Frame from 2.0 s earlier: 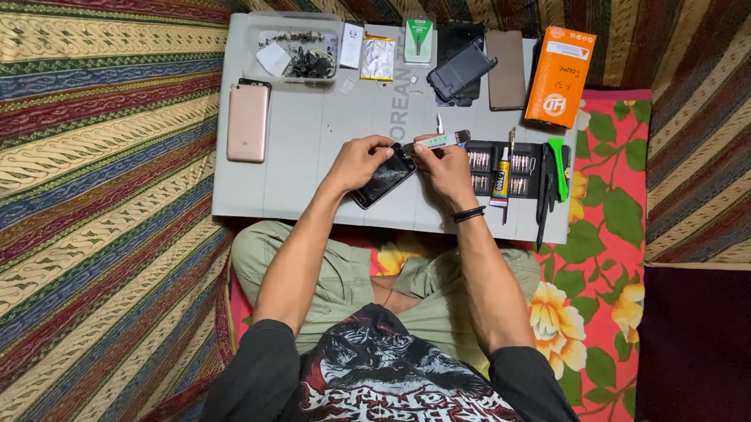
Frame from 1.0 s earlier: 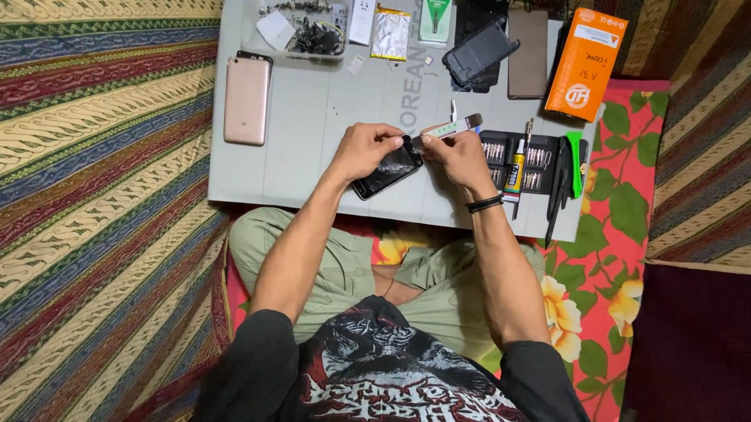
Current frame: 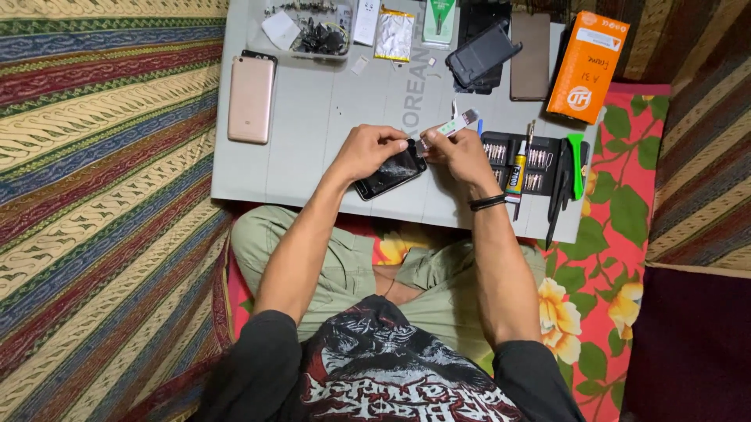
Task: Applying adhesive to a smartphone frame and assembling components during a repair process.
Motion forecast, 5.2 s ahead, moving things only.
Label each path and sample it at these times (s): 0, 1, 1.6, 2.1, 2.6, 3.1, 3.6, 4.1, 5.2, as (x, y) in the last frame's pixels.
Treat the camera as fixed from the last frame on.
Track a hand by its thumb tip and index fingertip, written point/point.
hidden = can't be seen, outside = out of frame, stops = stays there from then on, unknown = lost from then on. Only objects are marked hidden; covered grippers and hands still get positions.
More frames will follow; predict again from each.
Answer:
black smartphone with cracked screen: (388, 169) (390, 167) (391, 169) (387, 167) (387, 149) (386, 147) (383, 140) (385, 142) (387, 145)
left hand: (403, 149)/(407, 140) (401, 159)/(409, 136) (405, 162)/(411, 137) (403, 158)/(410, 137) (403, 142)/(415, 127) (402, 175)/(400, 128) (394, 167)/(404, 123) stops

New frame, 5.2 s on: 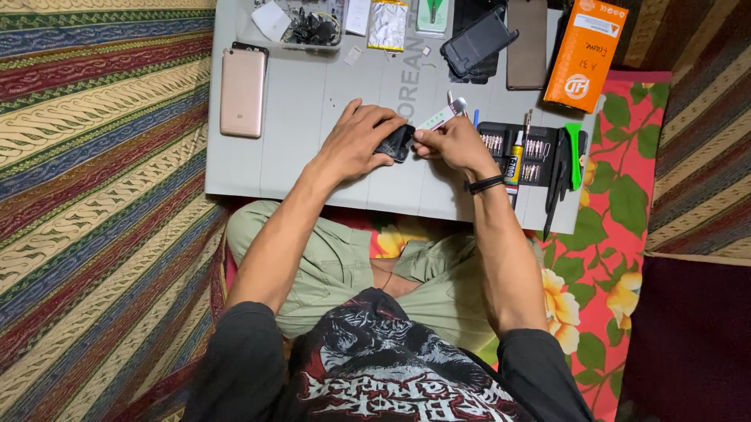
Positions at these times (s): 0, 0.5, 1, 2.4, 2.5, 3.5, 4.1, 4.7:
black smartphone with cracked screen: (383, 138) (380, 138) (380, 136) (379, 136) (379, 136) (379, 135) (382, 156) (384, 162)
flat metal pry tool with white-green label: (438, 120) (442, 119) (442, 122) (437, 122) (436, 122) (449, 123) (455, 133) (441, 129)
left hand: (391, 164)/(402, 120) (391, 163)/(401, 119) (390, 164)/(399, 119) (389, 163)/(398, 119) (389, 164)/(398, 120) (391, 164)/(392, 117) (395, 150)/(378, 109) (402, 164)/(382, 123)
right hand: (419, 135)/(422, 136) (424, 126)/(426, 127) (426, 130)/(426, 133) (420, 133)/(419, 140) (420, 134)/(420, 139) (426, 128)/(427, 123) (436, 127)/(437, 124) (433, 122)/(440, 109)

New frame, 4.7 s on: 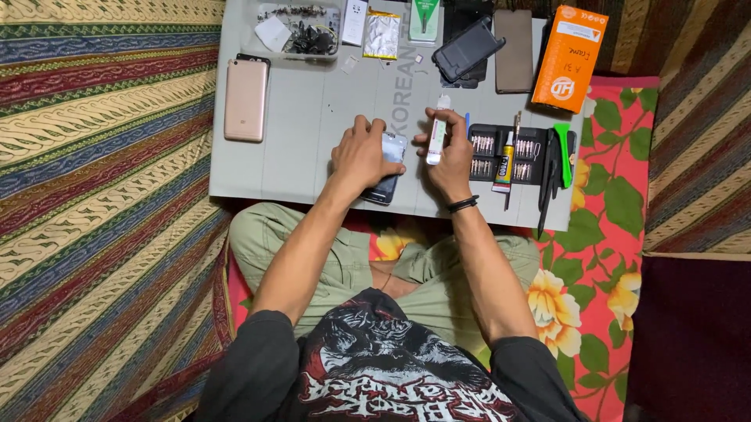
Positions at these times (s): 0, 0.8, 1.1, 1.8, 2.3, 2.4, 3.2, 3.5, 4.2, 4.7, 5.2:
black smartphone with cracked screen: (384, 168) (371, 138) (371, 142) (376, 145) (374, 149) (374, 149) (378, 148) (383, 143) (408, 148) (399, 155) (401, 154)
flat metal pry tool with white-green label: (438, 135) (434, 136) (431, 134) (434, 136) (431, 142) (432, 142) (431, 137) (438, 135) (444, 142) (432, 149) (430, 148)
left hand: (401, 170)/(380, 130) (384, 121)/(375, 103) (385, 122)/(378, 111) (379, 116)/(371, 124) (377, 120)/(371, 123) (376, 121)/(370, 124) (381, 119)/(375, 123) (387, 112)/(380, 117) (411, 117)/(407, 121) (402, 124)/(399, 119) (401, 124)/(401, 121)
right hand: (429, 128)/(436, 115) (436, 130)/(430, 119) (431, 129)/(425, 120) (431, 135)/(442, 107) (428, 140)/(435, 122) (428, 141)/(435, 123) (428, 135)/(434, 118) (431, 132)/(437, 118) (439, 139)/(447, 125) (425, 150)/(426, 137) (422, 148)/(425, 140)

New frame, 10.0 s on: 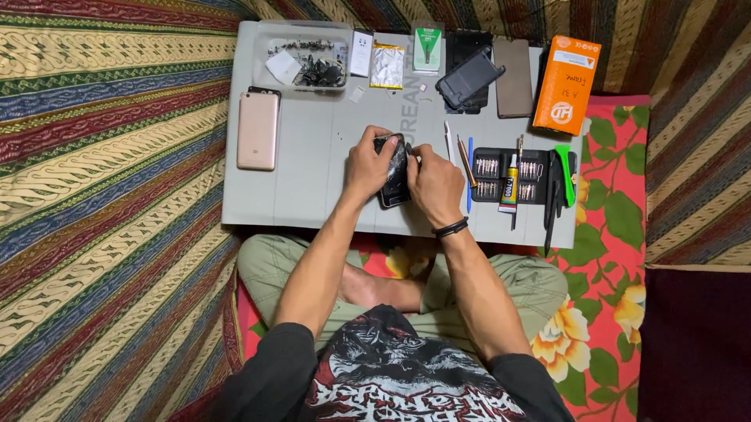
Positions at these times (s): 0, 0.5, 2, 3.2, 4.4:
flat metal pry tool with white-green label: (420, 161) (421, 158) (427, 190) (421, 188) (419, 176)
right hand: (415, 159)/(417, 157) (416, 160)/(414, 155) (426, 190)/(422, 182) (420, 189)/(416, 182) (413, 180)/(416, 169)

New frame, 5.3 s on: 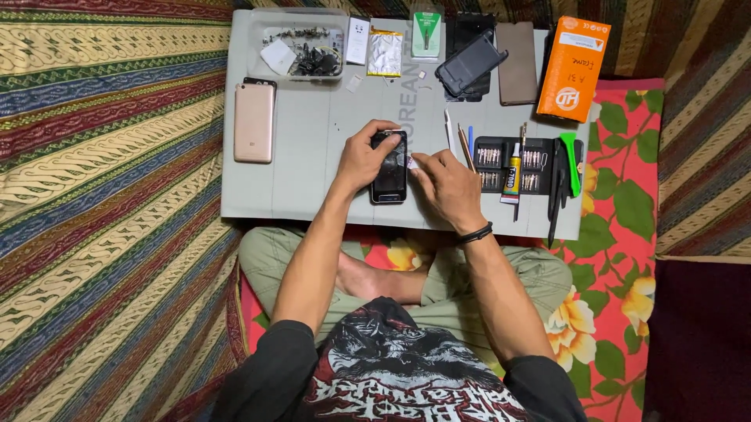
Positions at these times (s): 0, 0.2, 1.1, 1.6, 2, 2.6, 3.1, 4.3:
right hand: (415, 171)/(413, 159) (414, 173)/(414, 160) (417, 164)/(420, 165) (417, 165)/(420, 170) (414, 162)/(419, 175) (414, 161)/(420, 178) (415, 161)/(421, 177) (411, 162)/(416, 167)

